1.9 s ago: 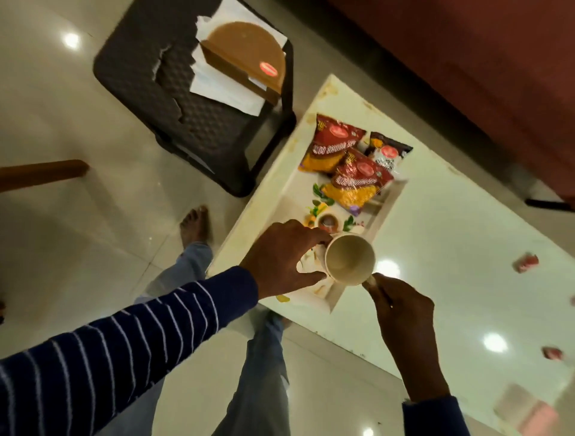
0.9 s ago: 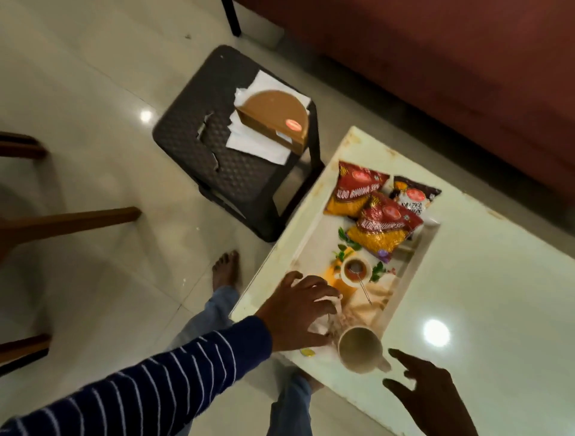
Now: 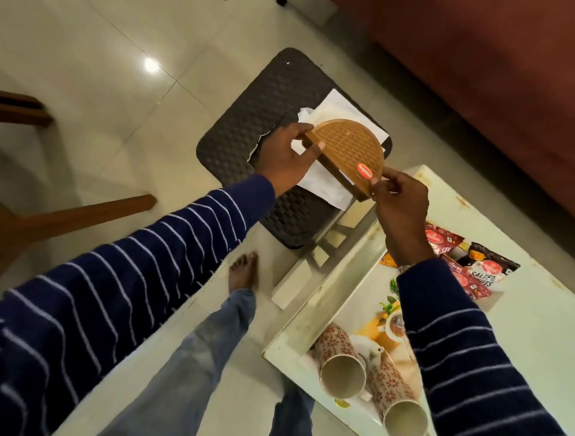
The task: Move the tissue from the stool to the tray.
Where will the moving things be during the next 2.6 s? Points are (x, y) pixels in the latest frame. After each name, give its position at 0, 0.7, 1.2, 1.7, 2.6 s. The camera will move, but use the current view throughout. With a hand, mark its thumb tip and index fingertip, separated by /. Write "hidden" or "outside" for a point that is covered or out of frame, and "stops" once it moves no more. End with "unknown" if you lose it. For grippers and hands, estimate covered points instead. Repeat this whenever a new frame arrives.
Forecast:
brown napkin holder: (346, 156) (385, 306) (396, 317) (388, 314) (388, 314)
stack of white tissues: (331, 166) (331, 166) (331, 166) (331, 166) (334, 146)
left hand: (320, 142)/(310, 127) (364, 324)/(371, 284) (385, 327)/(397, 303) (359, 277)/(370, 244) (322, 102)/(307, 120)
right hand: (376, 175)/(378, 165) (424, 364)/(433, 357) (428, 369)/(452, 353) (450, 346)/(473, 325) (374, 140)/(367, 156)

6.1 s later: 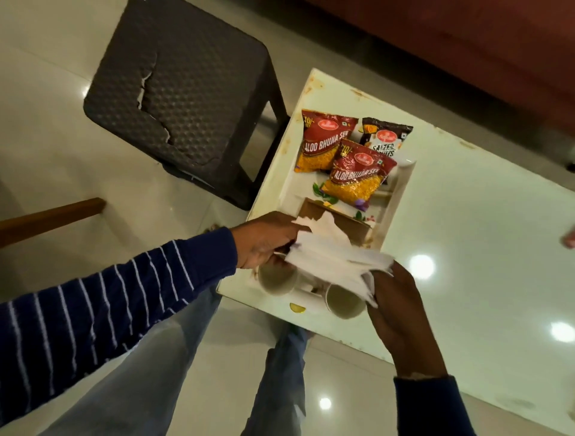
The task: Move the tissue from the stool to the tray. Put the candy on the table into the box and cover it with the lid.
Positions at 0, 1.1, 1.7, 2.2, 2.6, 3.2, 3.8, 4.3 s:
floral patterned mug: (345, 299) (345, 299) (345, 299) (345, 299) (346, 285) (383, 305) (488, 337) (487, 332)
brown napkin holder: (337, 221) (337, 221) (337, 221) (337, 221) (329, 223) (366, 235) (471, 267) (468, 266)
stack of white tissues: (337, 256) (349, 222) (341, 222) (345, 223) (348, 219) (390, 231) (504, 267) (497, 266)
white serving tray: (332, 220) (332, 220) (332, 220) (330, 227) (332, 223) (371, 234) (470, 265) (461, 264)
left hand: (311, 233)/(316, 235) (337, 200)/(316, 189) (298, 209)/(297, 203) (256, 294)/(256, 290) (286, 297)/(289, 297) (325, 307)/(318, 298) (436, 331)/(423, 322) (437, 331)/(423, 319)
right hand: (361, 263)/(357, 252) (372, 234)/(386, 222) (370, 228)/(372, 223) (415, 166)/(413, 149) (407, 161)/(400, 148) (458, 175)/(452, 166) outside/(562, 205) (568, 220)/(550, 200)

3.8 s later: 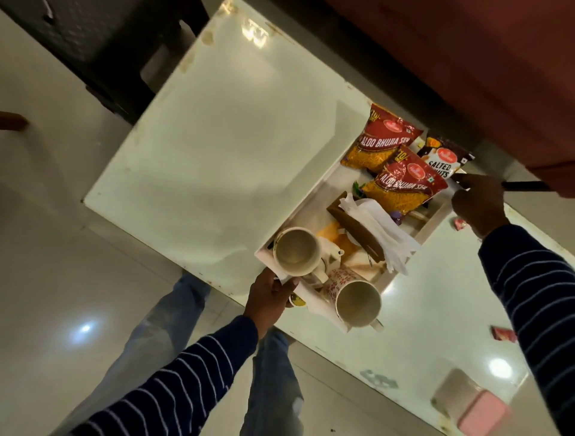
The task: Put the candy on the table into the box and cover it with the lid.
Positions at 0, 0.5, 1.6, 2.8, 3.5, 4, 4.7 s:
floral patterned mug: (354, 298) (359, 297) (377, 305) stops
brown napkin holder: (357, 230) (359, 232) (369, 241) stops
stack of white tissues: (382, 229) (378, 231) (393, 240) stops
clear plastic box: (458, 396) (458, 396) (458, 396) (458, 379) (491, 379) (464, 354) (453, 340)
pink lid: (483, 414) (483, 414) (483, 414) (504, 411) outside (515, 420) (539, 430)
left hand: (298, 280)/(292, 272) (305, 284)/(298, 274) (318, 295)/(311, 301) (443, 427)/(468, 364) (502, 427)/(517, 363) (470, 398)/(485, 327) (464, 384)/(471, 314)
right hand: (458, 193)/(449, 179) (452, 195)/(442, 176) (516, 301)/(544, 275) (466, 398)/(515, 389) (550, 424)/outside (497, 419)/(490, 412) (514, 358)/(514, 331)

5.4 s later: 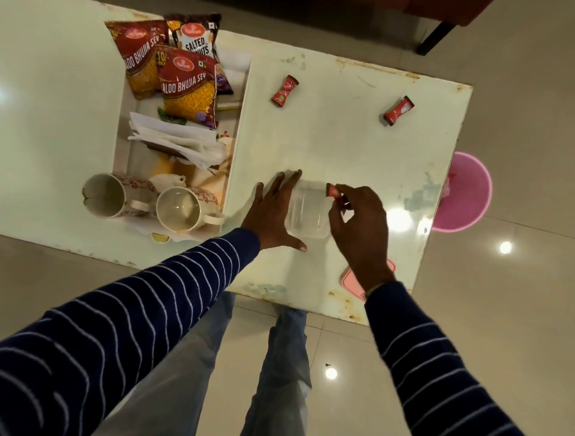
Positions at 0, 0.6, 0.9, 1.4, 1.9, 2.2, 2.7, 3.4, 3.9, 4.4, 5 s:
pink lid: (359, 281) (359, 281) (359, 281) (359, 281) (359, 281) (359, 281) (367, 271) (333, 246) (309, 229) (311, 222) (296, 212)
red wrapped candy: (337, 195) (305, 213) (310, 217) (310, 217) (310, 217) hidden hidden hidden hidden hidden hidden
red wrapped candy: (285, 91) (285, 91) (285, 91) (293, 143) (303, 213) (303, 214) (303, 214) (303, 214) hidden hidden hidden
red wrapped candy: (398, 110) (398, 110) (398, 110) (363, 155) (317, 214) (317, 224) (317, 224) (317, 224) hidden hidden hidden
left hand: (307, 248)/(295, 173) (304, 245)/(299, 173) (303, 150)/(293, 105) (286, 130)/(294, 127) (321, 218)/(314, 195) (308, 252)/(296, 184) (314, 244)/(307, 178) (304, 268)/(295, 188) (297, 226)/(293, 209) (299, 223)/(294, 213) (287, 205)/(282, 202)
right hand: (335, 204)/(334, 192) (318, 206)/(324, 195) (382, 153)/(384, 122) (387, 162)/(381, 150) (319, 221)/(322, 196) (352, 253)/(383, 241) (343, 273)/(385, 253) (342, 233)/(364, 215) (325, 216)/(347, 199) (330, 213)/(345, 195) (332, 200)/(325, 196)

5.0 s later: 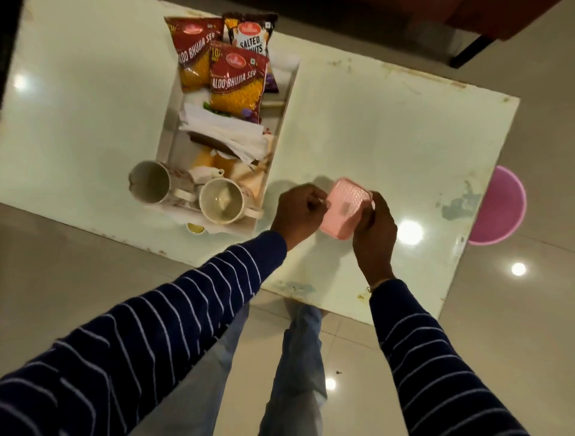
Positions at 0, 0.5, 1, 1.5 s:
clear plastic box: (340, 207) (334, 199) (324, 190) (334, 182)
pink lid: (345, 209) (335, 200) (323, 189) (333, 181)
left hand: (328, 202)/(323, 199) (343, 186)/(334, 174) (323, 171)/(326, 170) (323, 175)/(307, 153)
right hand: (373, 201)/(365, 196) (376, 160)/(345, 173) (361, 171)/(336, 175) (358, 172)/(355, 179)

